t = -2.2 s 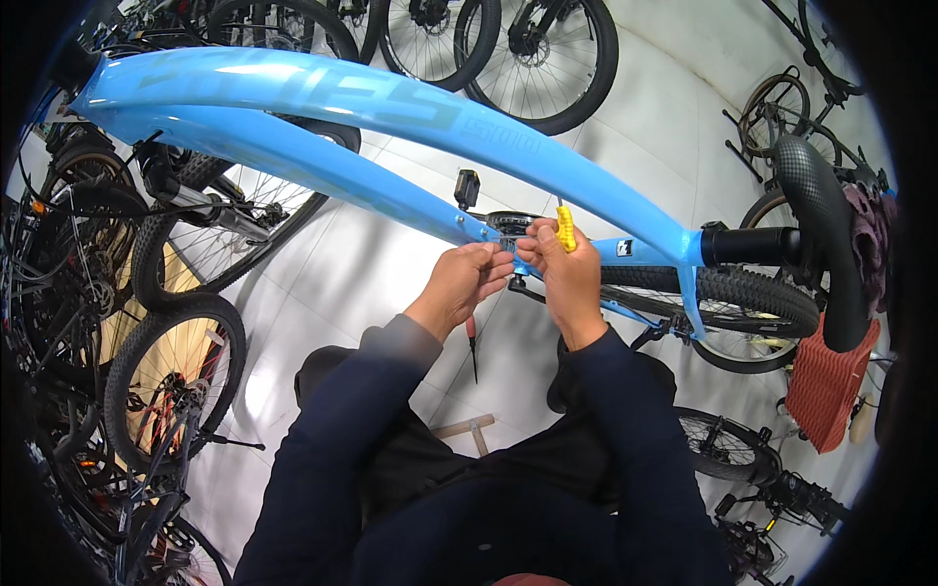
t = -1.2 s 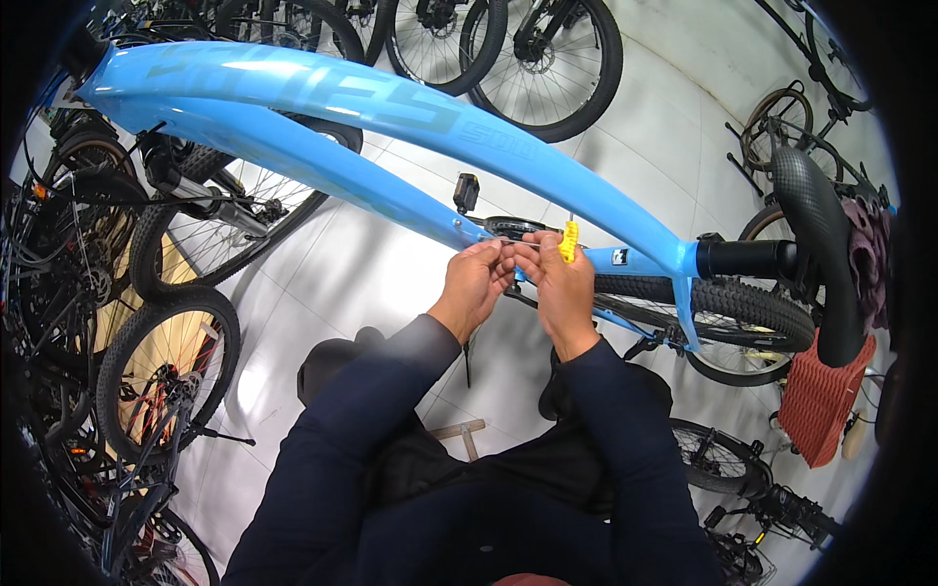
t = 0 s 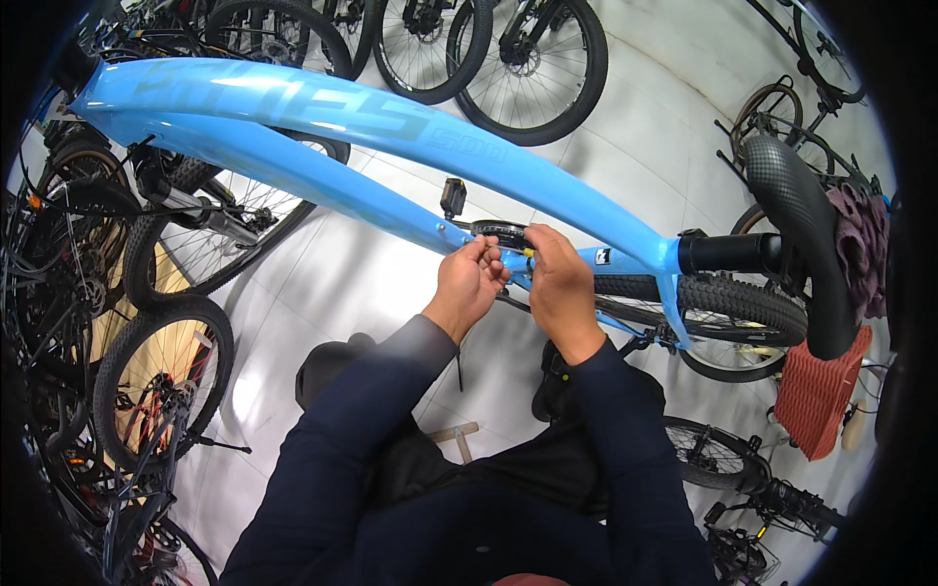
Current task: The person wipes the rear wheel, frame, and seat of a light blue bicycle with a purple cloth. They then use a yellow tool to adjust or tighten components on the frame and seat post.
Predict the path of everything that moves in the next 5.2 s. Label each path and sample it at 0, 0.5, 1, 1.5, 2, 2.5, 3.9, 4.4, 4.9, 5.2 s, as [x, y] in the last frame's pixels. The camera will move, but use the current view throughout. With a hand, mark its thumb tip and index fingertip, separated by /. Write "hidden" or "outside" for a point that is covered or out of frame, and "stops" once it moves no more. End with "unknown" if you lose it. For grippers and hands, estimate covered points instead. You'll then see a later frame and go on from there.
yellow T-handle hex wrench: [529, 252] [538, 249] [538, 241] [534, 247] [535, 255] [525, 254] [527, 272] [531, 272] [547, 254] [546, 256]
left hand: [478, 235]/[492, 240] [483, 232]/[494, 241] [479, 234]/[493, 242] [484, 236]/[496, 237] [485, 232]/[499, 243] [486, 233]/[498, 241] [488, 240]/[505, 243] [495, 243]/[509, 248] [481, 230]/[489, 239] [479, 233]/[486, 241]
right hand: [538, 253]/[534, 230] [536, 251]/[546, 222] [527, 253]/[534, 226] [520, 256]/[546, 213] [527, 252]/[536, 217] [514, 268]/[525, 233] [539, 269]/[520, 256] [542, 271]/[527, 258] [542, 255]/[541, 243] [541, 257]/[540, 243]

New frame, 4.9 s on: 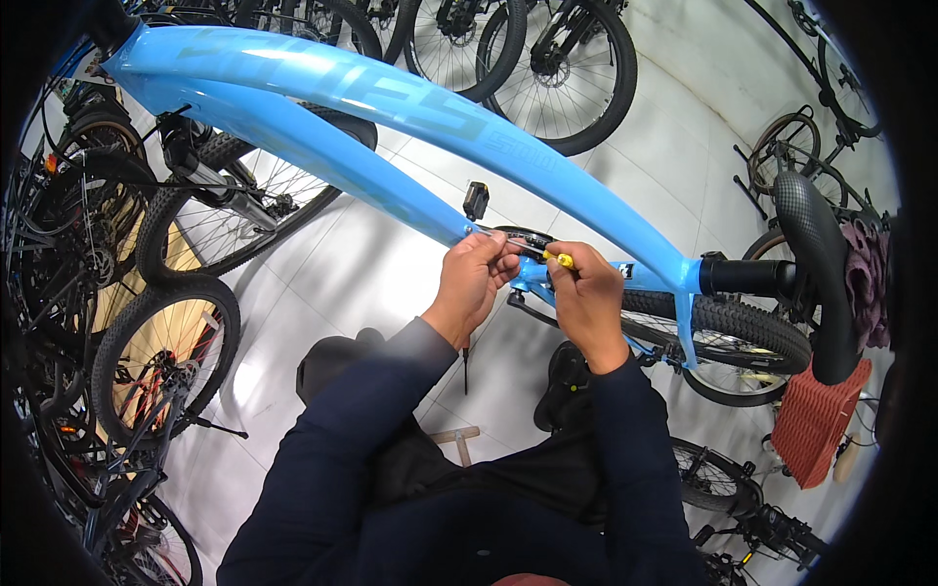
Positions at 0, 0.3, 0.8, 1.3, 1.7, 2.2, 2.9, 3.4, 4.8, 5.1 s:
yellow T-handle hex wrench: [560, 259] [559, 261] [560, 254] [568, 223] [579, 214] [573, 234] [568, 258] [577, 252] [583, 243] [578, 258]
left hand: [497, 232]/[504, 241] [495, 233]/[501, 242] [501, 219]/[517, 237] [510, 208]/[521, 215] [514, 208]/[524, 212] [514, 216]/[527, 220] [496, 227]/[515, 231] [495, 228]/[509, 234] [488, 233]/[481, 238] [490, 236]/[487, 234]
right hand: [555, 259]/[555, 247] [554, 261]/[554, 248] [571, 248]/[554, 228] [577, 233]/[572, 218] [577, 223]/[576, 201] [587, 237]/[574, 217] [577, 253]/[576, 224] [570, 265]/[587, 226] [576, 254]/[574, 235] [566, 264]/[567, 252]

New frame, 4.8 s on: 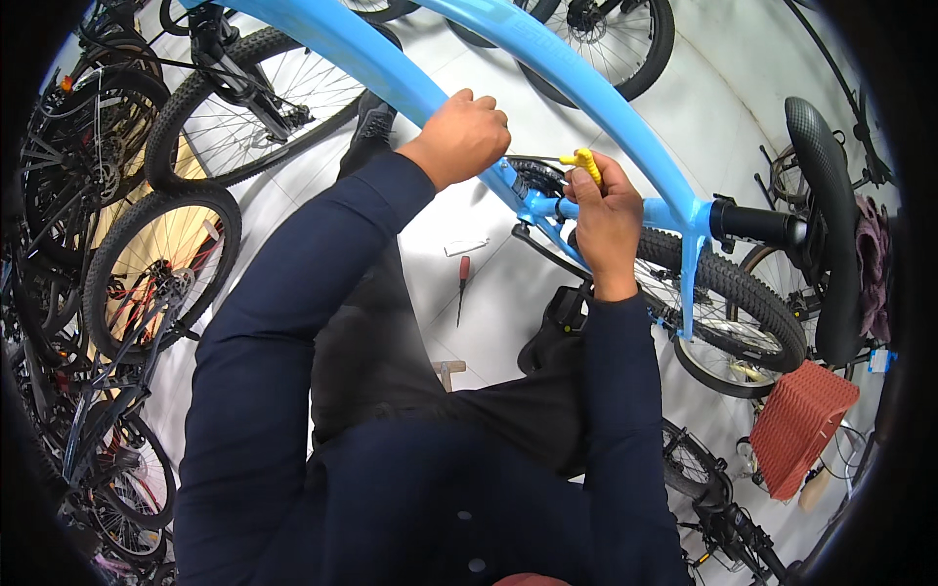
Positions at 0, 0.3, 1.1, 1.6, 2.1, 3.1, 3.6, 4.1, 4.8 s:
yellow T-handle hex wrench: [583, 163] [576, 174] [577, 188] [567, 185] [563, 185] [556, 189] [554, 191] [550, 191] [547, 194]
left hand: [490, 143]/[482, 147] [491, 146]/[488, 143] [504, 154]/[497, 150] [504, 154]/[498, 151] [494, 149]/[489, 148] [506, 172]/[500, 173] [509, 173]/[505, 170] stops
right hand: [574, 170]/[575, 155] [562, 177]/[566, 167] [564, 190]/[569, 184] [556, 189]/[561, 183] [552, 187]/[561, 187] [546, 189]/[557, 189] [544, 191]/[555, 191] [541, 192]/[552, 190] [538, 196]/[550, 192]

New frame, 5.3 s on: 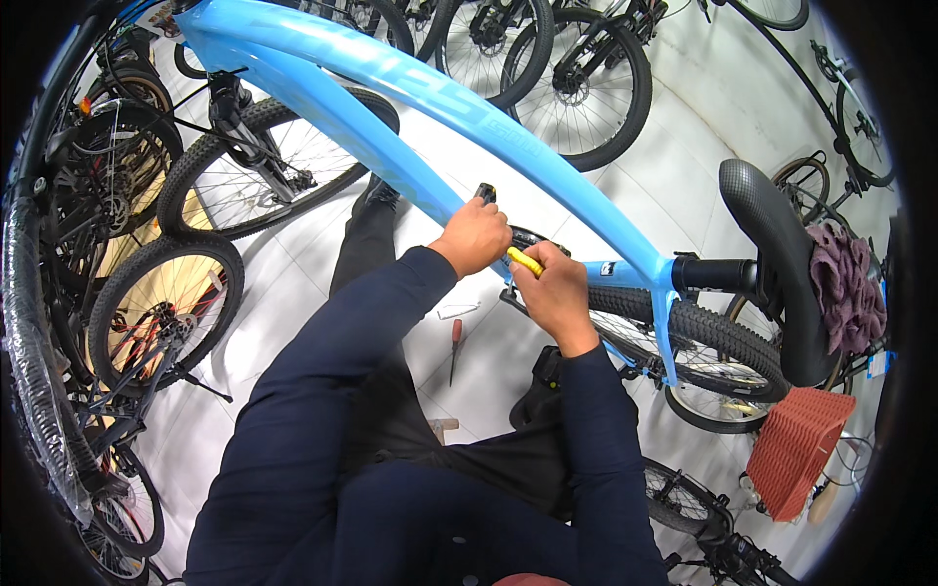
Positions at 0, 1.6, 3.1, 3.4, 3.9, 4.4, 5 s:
yellow T-handle hex wrench: [525, 261] [501, 272] [360, 174] stops
left hand: [495, 240]/[492, 239] [493, 305]/[493, 297] [372, 158]/[382, 156] stops
right hand: [516, 264]/[527, 260] [494, 278]/[501, 279] [488, 242]/[502, 248] stops

